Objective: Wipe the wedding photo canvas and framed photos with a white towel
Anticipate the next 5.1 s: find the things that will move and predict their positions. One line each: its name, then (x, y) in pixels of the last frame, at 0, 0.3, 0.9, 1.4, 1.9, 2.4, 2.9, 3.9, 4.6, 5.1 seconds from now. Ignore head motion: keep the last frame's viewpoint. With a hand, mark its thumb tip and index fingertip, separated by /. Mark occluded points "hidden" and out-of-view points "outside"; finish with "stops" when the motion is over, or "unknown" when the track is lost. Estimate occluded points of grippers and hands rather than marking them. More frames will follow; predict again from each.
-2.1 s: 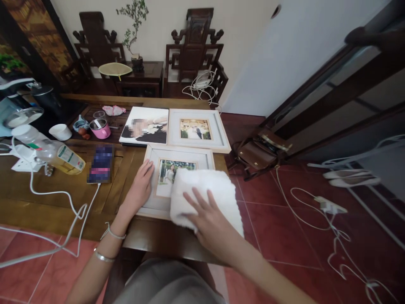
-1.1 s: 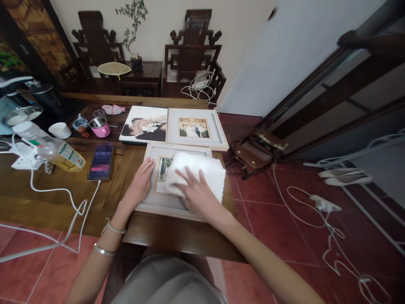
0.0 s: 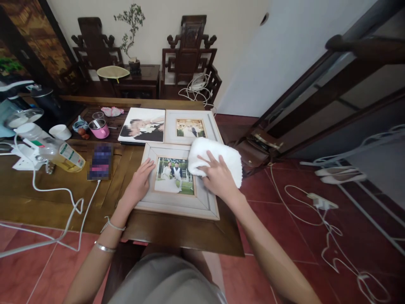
white towel: (215, 161) (226, 204) (169, 150) (219, 188) (211, 152) (209, 182) (206, 194) (191, 164) (215, 192) (165, 148)
right hand: (209, 177)/(197, 170) (223, 227)/(200, 218) (172, 165)/(155, 160) (228, 210)/(199, 202) (213, 168)/(196, 162) (212, 204)/(190, 193) (208, 221)/(184, 214) (192, 182)/(172, 180) (222, 217)/(198, 216) (170, 158)/(155, 159)

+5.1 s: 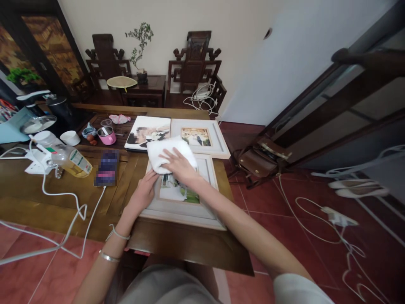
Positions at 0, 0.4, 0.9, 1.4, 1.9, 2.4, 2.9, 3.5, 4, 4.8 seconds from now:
white towel: (171, 155) (219, 163) (216, 184) (216, 197) (211, 163) (216, 208) (212, 171) (212, 161) (207, 213) (201, 215)
right hand: (176, 166)/(160, 166) (223, 178)/(204, 173) (224, 207)/(199, 193) (222, 218)/(198, 211) (214, 178)/(198, 172) (237, 241)/(201, 226) (211, 190)/(193, 182) (206, 178)/(191, 167) (212, 243)/(184, 237) (207, 246)/(186, 245)

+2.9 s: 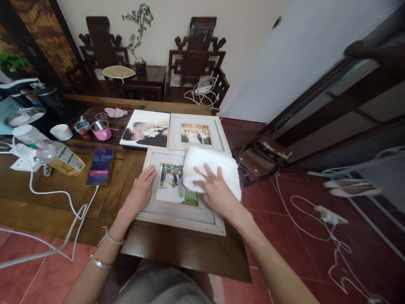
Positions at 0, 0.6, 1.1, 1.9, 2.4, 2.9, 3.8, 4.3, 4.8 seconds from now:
white towel: (211, 171) (211, 161) (205, 217) (198, 220) (201, 163) (193, 200) (192, 180) (192, 207) (201, 150)
right hand: (209, 192)/(191, 182) (204, 179)/(189, 166) (209, 249)/(179, 241) (203, 254)/(182, 252) (204, 181)/(185, 175) (201, 225)/(174, 216) (196, 201)/(172, 193) (189, 229)/(170, 226) (204, 171)/(181, 165)

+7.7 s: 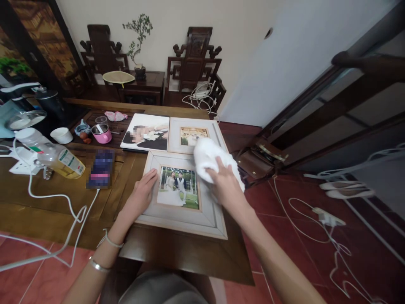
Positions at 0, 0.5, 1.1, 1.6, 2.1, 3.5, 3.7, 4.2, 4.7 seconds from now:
white towel: (216, 164) (214, 211) (208, 171) (210, 174) (213, 224) (202, 164) (201, 205) (184, 164) (213, 206)
left hand: (148, 188)/(161, 175) (149, 188)/(161, 173) (149, 188)/(161, 174) (147, 189)/(162, 173) (147, 189)/(161, 173) (147, 189)/(162, 173) (149, 188)/(162, 174) (154, 182)/(157, 167) (154, 185)/(161, 173)
right hand: (223, 182)/(202, 170) (228, 241)/(195, 227) (208, 192)/(190, 182) (210, 195)/(191, 182) (221, 253)/(190, 245) (198, 184)/(182, 175) (208, 235)/(178, 226) (180, 183)/(165, 174) (222, 236)/(193, 231)

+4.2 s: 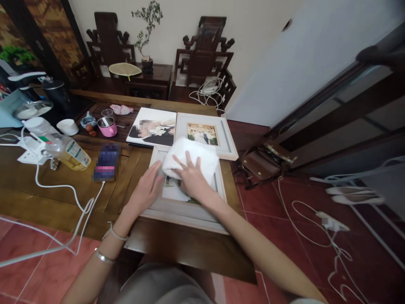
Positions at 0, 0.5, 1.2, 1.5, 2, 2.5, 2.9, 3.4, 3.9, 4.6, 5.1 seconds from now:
white towel: (190, 161) (219, 204) (182, 155) (224, 167) (234, 179) (219, 200) (215, 169) (223, 226) (217, 166) (215, 157) (210, 223)
left hand: (160, 178)/(162, 163) (159, 180)/(166, 169) (154, 183)/(167, 173) (153, 182)/(166, 171) stops
right hand: (185, 180)/(170, 170) (228, 235)/(198, 228) (186, 169)/(169, 164) (231, 183)/(208, 176) (260, 206)/(230, 199) (227, 229)/(199, 215) (219, 191)/(200, 177) (246, 265)/(205, 247) (215, 186)/(198, 176) (213, 177)/(197, 167) (226, 257)/(189, 249)

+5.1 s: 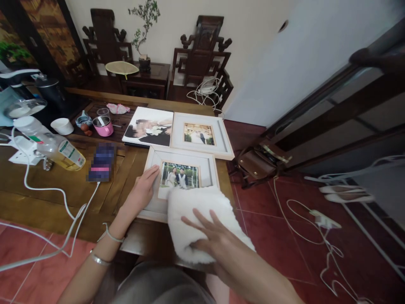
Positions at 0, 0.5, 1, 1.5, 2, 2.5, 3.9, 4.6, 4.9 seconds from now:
white towel: (205, 224) (203, 157) (192, 213) (190, 170) (196, 188) (177, 177) (215, 209) (216, 212) (213, 190)
left hand: (148, 184)/(162, 170) (148, 183)/(162, 171) (149, 184)/(162, 171) (149, 183)/(162, 170) (151, 183)/(163, 171) (157, 182)/(156, 160) (149, 185)/(163, 170) stops
right hand: (221, 258)/(184, 250) (205, 176)/(186, 167) (208, 245)/(175, 236) (189, 190)/(172, 182) (200, 213)/(177, 202) (168, 199)/(158, 195) (232, 239)/(197, 223) (224, 237)/(194, 222) (218, 213)/(194, 196)

